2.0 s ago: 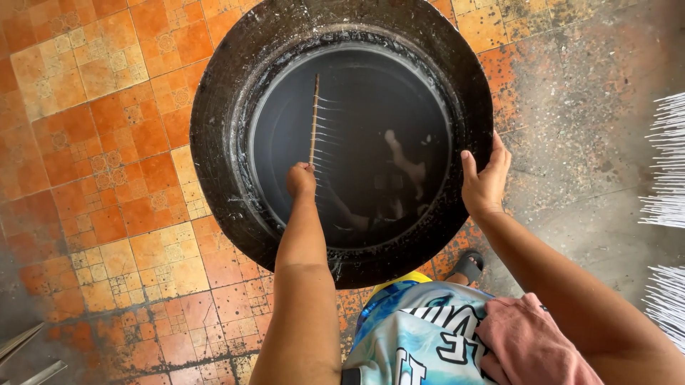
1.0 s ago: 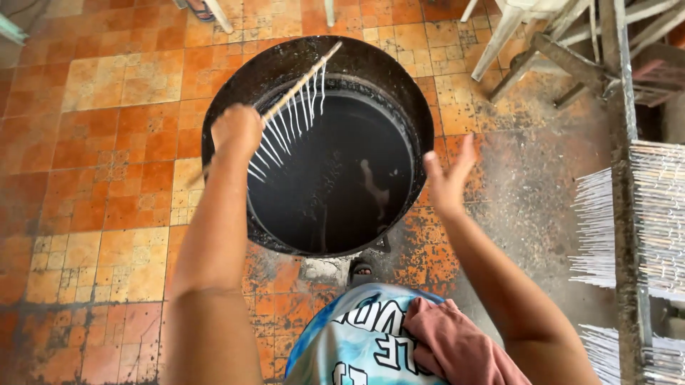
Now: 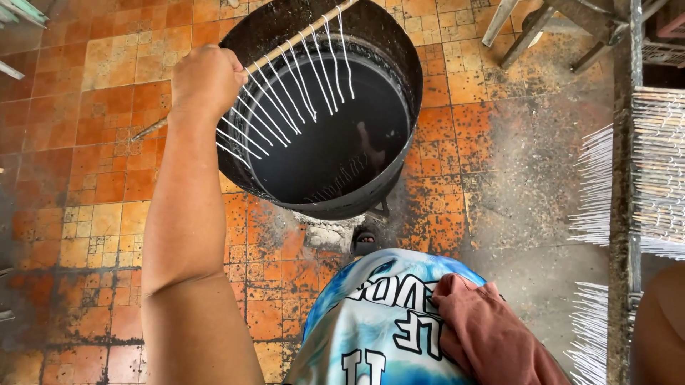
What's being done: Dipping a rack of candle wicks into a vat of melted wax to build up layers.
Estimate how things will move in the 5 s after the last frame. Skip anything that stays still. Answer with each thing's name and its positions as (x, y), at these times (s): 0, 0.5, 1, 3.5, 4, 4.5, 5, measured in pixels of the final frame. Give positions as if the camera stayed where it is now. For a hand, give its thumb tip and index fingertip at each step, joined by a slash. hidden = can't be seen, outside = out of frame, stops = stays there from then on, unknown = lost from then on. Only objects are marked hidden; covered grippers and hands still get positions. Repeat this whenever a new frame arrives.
wooden stick with white wicks: (247, 71) (255, 76) (261, 69) (276, 83) (282, 102) (282, 99) (288, 99)
left hand: (243, 73)/(239, 79) (247, 80)/(243, 86) (255, 80)/(251, 82) (269, 94)/(267, 95) (277, 111)/(275, 113) (272, 111)/(270, 122) (278, 112)/(276, 112)
right hand: (439, 331)/(436, 309) (438, 339)/(440, 300) (421, 330)/(426, 303) unknown

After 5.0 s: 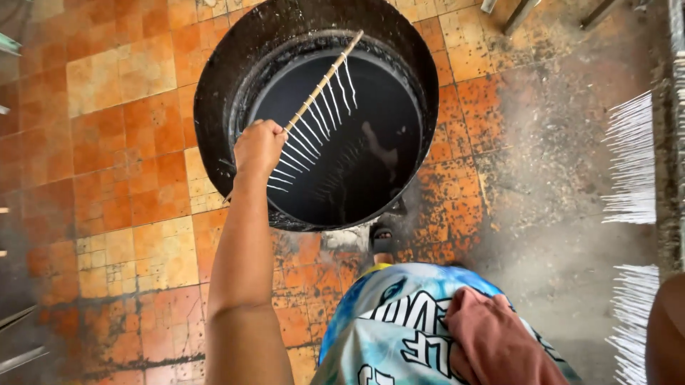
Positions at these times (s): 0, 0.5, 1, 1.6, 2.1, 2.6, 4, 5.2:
wooden stick with white wicks: (293, 122) (303, 123) (295, 124) (297, 127) (299, 124) (277, 88) (269, 81) (264, 95)
left hand: (284, 137)/(282, 136) (294, 135)/(293, 135) (291, 135)/(290, 136) (294, 138)/(293, 137) (296, 133)/(294, 133) (267, 100)/(267, 98) (249, 98)/(252, 107) (272, 92)/(273, 101)
right hand: (478, 339)/(467, 338) (442, 310)/(432, 295) (376, 153)/(375, 127) (367, 166)/(370, 145) (372, 166)/(373, 145) (376, 158)/(379, 136) (393, 98)/(392, 84) outside/(414, 1)

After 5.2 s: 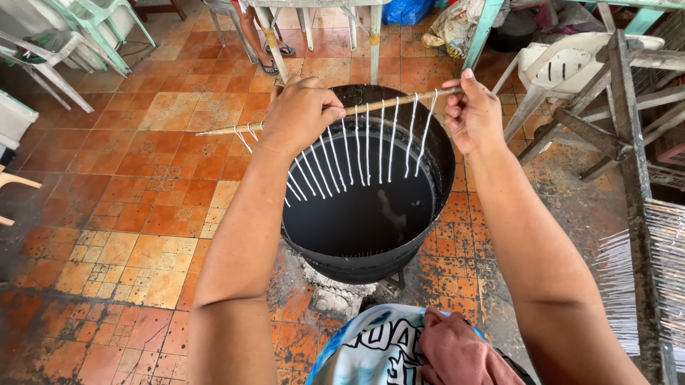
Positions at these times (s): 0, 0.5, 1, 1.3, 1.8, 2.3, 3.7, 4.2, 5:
wooden stick with white wicks: (334, 113) (332, 112) (335, 114) (332, 114) (331, 112) (329, 113) (350, 154) (333, 176) (319, 168)
left hand: (341, 112)/(339, 118) (370, 106)/(361, 115) (395, 102)/(387, 102) (416, 105)/(406, 110) (400, 106)/(393, 111) (387, 110)/(377, 113) (336, 165)/(334, 164) (327, 185)/(324, 186) (312, 176)/(310, 177)
right hand: (468, 71)/(445, 85) (466, 75)/(448, 89) (463, 78)/(444, 92) (462, 80)/(442, 94) (463, 79)/(443, 92) (465, 78)/(445, 91) (414, 184)/(422, 176) (403, 197)/(408, 189) (409, 195)/(412, 187)

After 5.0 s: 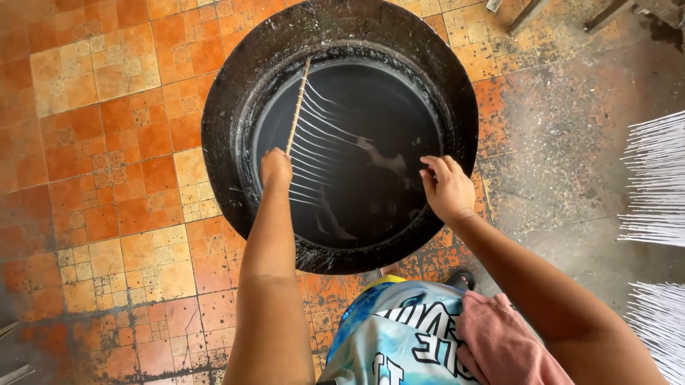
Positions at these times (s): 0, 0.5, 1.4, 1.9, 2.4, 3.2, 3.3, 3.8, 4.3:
wooden stick with white wicks: (290, 141) (269, 126) (267, 132) (337, 180) (341, 175) (340, 172) (339, 174) (336, 162) (326, 151)
left hand: (286, 154)/(283, 155) (265, 142)/(261, 142) (262, 148)/(254, 148) (320, 196)/(318, 194) (330, 184)/(328, 182) (332, 180)/(331, 177) (331, 181)/(331, 177) (317, 173)/(316, 171) (292, 178)/(290, 178)
right hand: (422, 171)/(423, 160) (425, 174)/(426, 162) (458, 176)/(459, 152) (454, 173)/(456, 149) (454, 169)/(453, 145) (455, 168)/(452, 143) (455, 167)/(452, 143) (457, 146)/(481, 123) (505, 58)/(479, 68)

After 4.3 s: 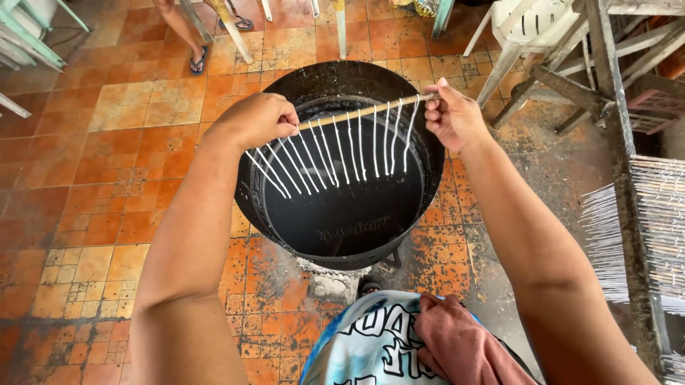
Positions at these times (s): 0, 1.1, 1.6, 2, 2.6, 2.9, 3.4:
wooden stick with white wicks: (319, 122) (319, 113) (320, 154) (332, 191) (329, 192) (330, 191) (321, 168)
left hand: (292, 132)/(291, 133) (356, 110)/(347, 102) (304, 164)/(305, 160) (319, 198)/(318, 195) (321, 198)/(319, 197) (322, 196)/(320, 195) (312, 174)/(310, 174)
right hand: (442, 80)/(428, 89) (451, 78)/(436, 90) (438, 113)/(425, 119) (420, 179)/(415, 175) (395, 191)/(397, 190) (395, 190)/(398, 189) (472, 265)/(471, 261)

